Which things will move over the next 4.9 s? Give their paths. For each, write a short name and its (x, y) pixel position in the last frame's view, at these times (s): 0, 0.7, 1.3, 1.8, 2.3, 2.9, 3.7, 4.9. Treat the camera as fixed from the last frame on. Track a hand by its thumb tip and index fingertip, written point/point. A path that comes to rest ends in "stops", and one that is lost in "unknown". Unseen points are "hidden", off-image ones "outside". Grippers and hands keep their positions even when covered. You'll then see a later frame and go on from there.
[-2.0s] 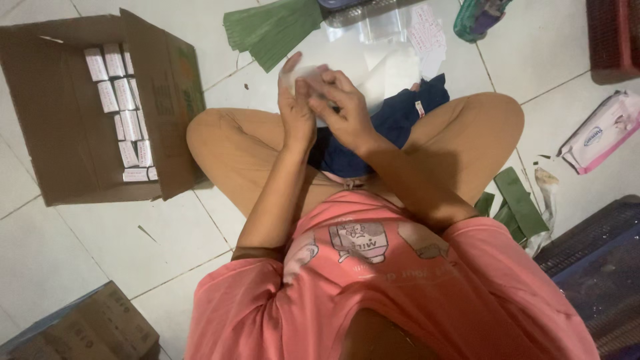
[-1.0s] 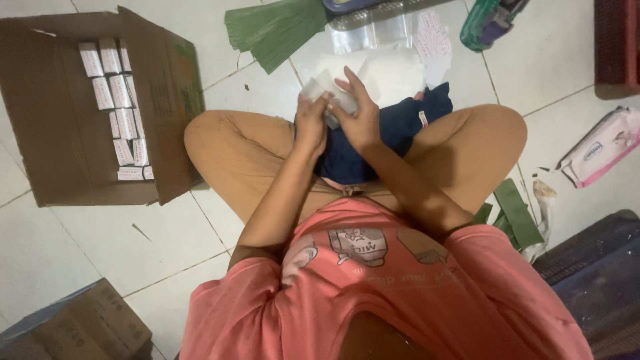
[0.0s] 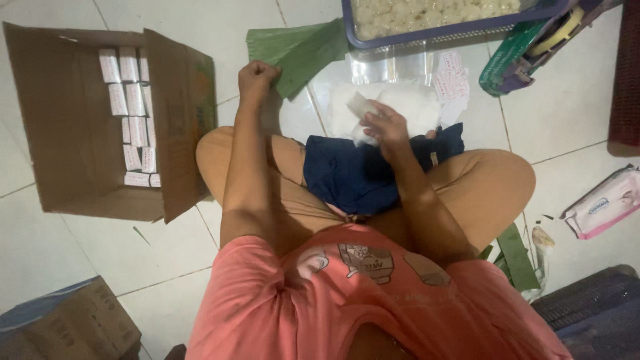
plastic-wrapped white food ball: (361, 105) (327, 117) (319, 124) hidden hidden hidden hidden hidden
green banana leaf wrapper: (305, 60) (310, 123) (331, 116) (333, 111) (339, 112) (365, 109) (391, 76) (338, 94)
clear glossy plastic film: hidden hidden hidden hidden (370, 65) (370, 65) (366, 66) (317, 109)
left hand: (279, 66)/(273, 70) (302, 98)/(339, 91) (288, 119)/(324, 97) (333, 114)/(330, 95) (335, 112)/(329, 90) (361, 93)/(352, 86) (359, 65)/(336, 45) (297, 80)/(312, 89)
right hand: (368, 115)/(369, 101) (334, 119)/(341, 104) (322, 133)/(325, 121) (343, 113)/(353, 90) (344, 115)/(350, 100) (366, 110)/(378, 81) (389, 68)/(393, 53) (350, 90)/(359, 75)

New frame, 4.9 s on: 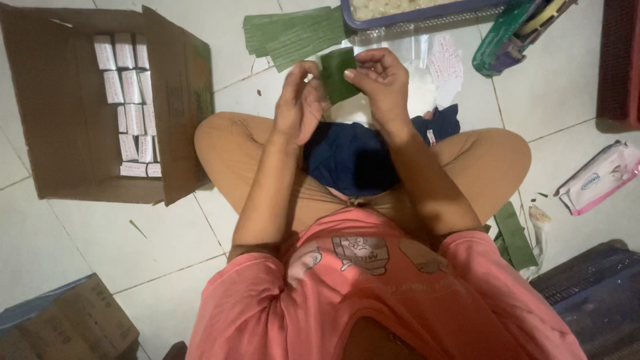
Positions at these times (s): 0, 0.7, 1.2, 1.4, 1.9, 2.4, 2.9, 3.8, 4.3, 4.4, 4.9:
green banana leaf wrapper: (339, 75) (363, 92) (369, 60) (368, 50) (341, 86) (339, 97) (329, 113) (340, 104) (333, 101) (325, 100) (313, 106)
clear glossy plastic film: (320, 85) (335, 100) (291, 85) (287, 96) (323, 92) (341, 100) (335, 113) (349, 103) (339, 101) (330, 100) (311, 111)
white label with red print: hidden hidden hidden hidden hidden hidden hidden (440, 59) (437, 60) (435, 55) (340, 95)
left hand: (298, 61)/(313, 71) (325, 84)/(327, 77) (286, 78)/(282, 77) (271, 80)/(265, 85) (313, 82)/(314, 87) (342, 99)/(331, 68) (330, 106)/(330, 96) (341, 94)/(339, 82) (337, 94)/(325, 73) (334, 94)/(317, 71) (317, 102)/(302, 74)
right hand: (350, 73)/(359, 57) (371, 93)/(369, 71) (369, 60)/(368, 50) (372, 50)/(367, 39) (349, 88)/(360, 69) (355, 95)/(355, 88) (434, 64)/(438, 60) (439, 63)/(444, 56) (448, 57)/(447, 57) (442, 55)/(441, 50) (347, 94)/(352, 83)

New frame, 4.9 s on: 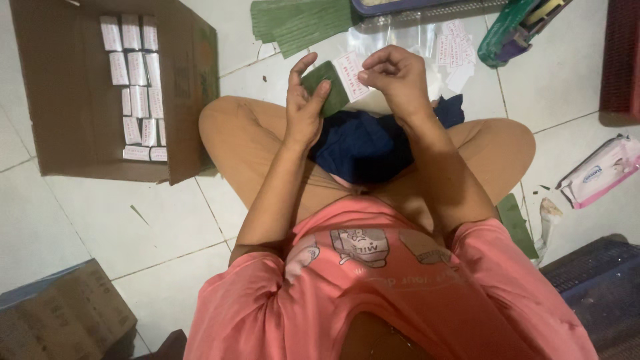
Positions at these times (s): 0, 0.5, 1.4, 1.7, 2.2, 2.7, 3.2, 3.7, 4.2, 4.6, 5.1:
green banana leaf wrapper: (325, 88) (317, 92) (370, 94) (377, 86) (367, 92) (379, 98) (359, 88) (348, 96) (356, 100) (355, 89) (361, 92)
clear glossy plastic film: (325, 88) (317, 92) (370, 94) (377, 86) (367, 92) (379, 98) (359, 88) (348, 96) (356, 100) (355, 89) (361, 92)
white label with red print: (352, 76) (322, 92) hidden hidden hidden hidden hidden (355, 93) (361, 100) (359, 90) hidden
left hand: (329, 83)/(314, 55) (328, 80)/(309, 58) (367, 88)/(365, 80) (374, 87)/(367, 76) (367, 93)/(352, 85) (381, 105)/(355, 68) (358, 85)/(351, 60) (352, 101)/(354, 62) (366, 93)/(360, 58) (359, 86)/(340, 50) (359, 93)/(354, 68)
right hand: (360, 75)/(364, 64) (336, 108)/(340, 79) (522, 39)/(513, 43) (518, 42)/(517, 42) (508, 61)/(507, 69) (397, 99)/(423, 66) (379, 92)/(418, 60) (379, 114)/(406, 87) (370, 97)/(402, 65) (361, 112)/(393, 78) (379, 105)/(411, 71)

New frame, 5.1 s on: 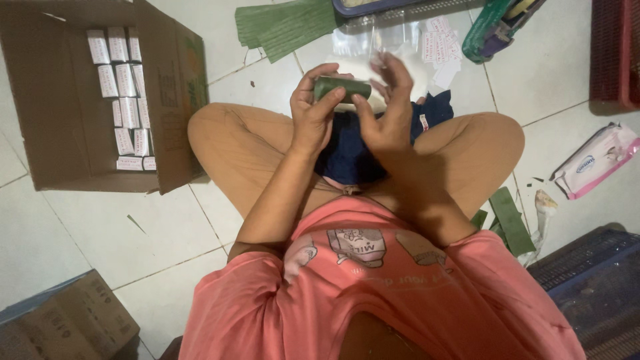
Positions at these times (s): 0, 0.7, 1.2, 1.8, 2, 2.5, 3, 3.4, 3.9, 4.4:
green banana leaf wrapper: (342, 90) (356, 85) (340, 90) (211, 88) (105, 76) hidden hidden hidden hidden hidden
clear glossy plastic film: (342, 90) (356, 85) (340, 90) (211, 88) (105, 76) hidden hidden hidden hidden hidden
white label with red print: hidden hidden hidden (208, 86) (103, 75) hidden hidden hidden hidden hidden
navy blue cloth: (352, 150) (352, 150) (352, 150) (352, 150) (352, 150) (352, 150) (352, 150) (352, 150) (380, 141) (364, 162)
left hand: (340, 91)/(334, 66) (350, 102)/(352, 94) (336, 102)/(331, 90) (212, 98)/(199, 84) (113, 68)/(96, 66) (121, 102)/(103, 88) (44, 32)/(11, 25) (370, 110)/(360, 99) (394, 112)/(366, 111) (379, 143)/(340, 137)
right hand: (359, 102)/(386, 67) (399, 90)/(392, 91) (362, 104)/(360, 84) (228, 113)/(205, 55) (190, 152)/(151, 114) (207, 180)/(170, 153) (345, 87)/(348, 86) (392, 71)/(425, 52) (387, 85)/(394, 87) (374, 124)/(382, 114)

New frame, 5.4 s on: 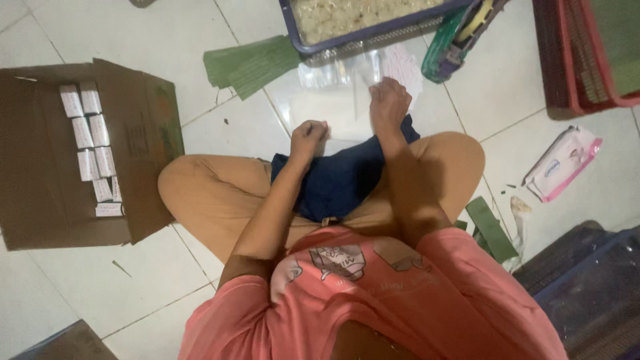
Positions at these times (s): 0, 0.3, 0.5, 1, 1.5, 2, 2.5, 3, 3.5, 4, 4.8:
translucent plastic sheet: (352, 105) (360, 81) (359, 81) (359, 81) (358, 80) (354, 81) (351, 21) outside outside (312, 73) (277, 120)
white food ball: hidden hidden hidden hidden hidden hidden hidden hidden (346, 13) (320, 86) (297, 113)
left hand: (329, 118)/(330, 122) (340, 88)/(347, 86) (345, 93)/(354, 90) (340, 94)/(359, 95) (353, 88)/(374, 85) (327, 96)/(332, 94) outside outside (353, 2)/outside (308, 96)/(306, 97) (270, 110)/(287, 78)
right hand: (371, 81)/(374, 79) (364, 80)/(369, 72) (373, 76)/(370, 62) (366, 78)/(365, 66) (366, 77)/(356, 67) (380, 68)/(372, 55) (381, 65)/(366, 56) (369, 64)/(357, 57) (360, 68)/(354, 58) (322, 97)/(330, 74) (308, 116)/(309, 98)

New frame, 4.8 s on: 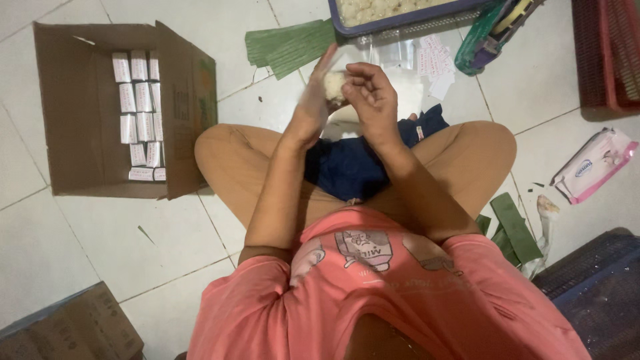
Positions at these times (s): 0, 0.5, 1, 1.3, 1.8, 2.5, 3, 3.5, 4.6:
translucent plastic sheet: (318, 88) (320, 90) (326, 98) (355, 141) (359, 163) (355, 100) (329, 23) (327, 51) (310, 77)
white food ball: (336, 85) (335, 95) (330, 103) (334, 149) (342, 155) (329, 99) (318, 49) (314, 64) (310, 78)
left hand: (314, 75)/(330, 50) (302, 85)/(317, 51) (323, 93)/(319, 70) (331, 132)/(345, 114) (341, 146)/(369, 145) (349, 79)/(361, 86) (332, 52)/(326, 29) (324, 70)/(329, 49) (298, 75)/(313, 74)
right hand: (347, 88)/(350, 71) (347, 87)/(347, 80) (338, 106)/(338, 96) (353, 114)/(344, 97) (352, 137)/(346, 131) (385, 53)/(390, 47) (330, 77)/(334, 37) (323, 76)/(326, 56) (316, 82)/(313, 71)

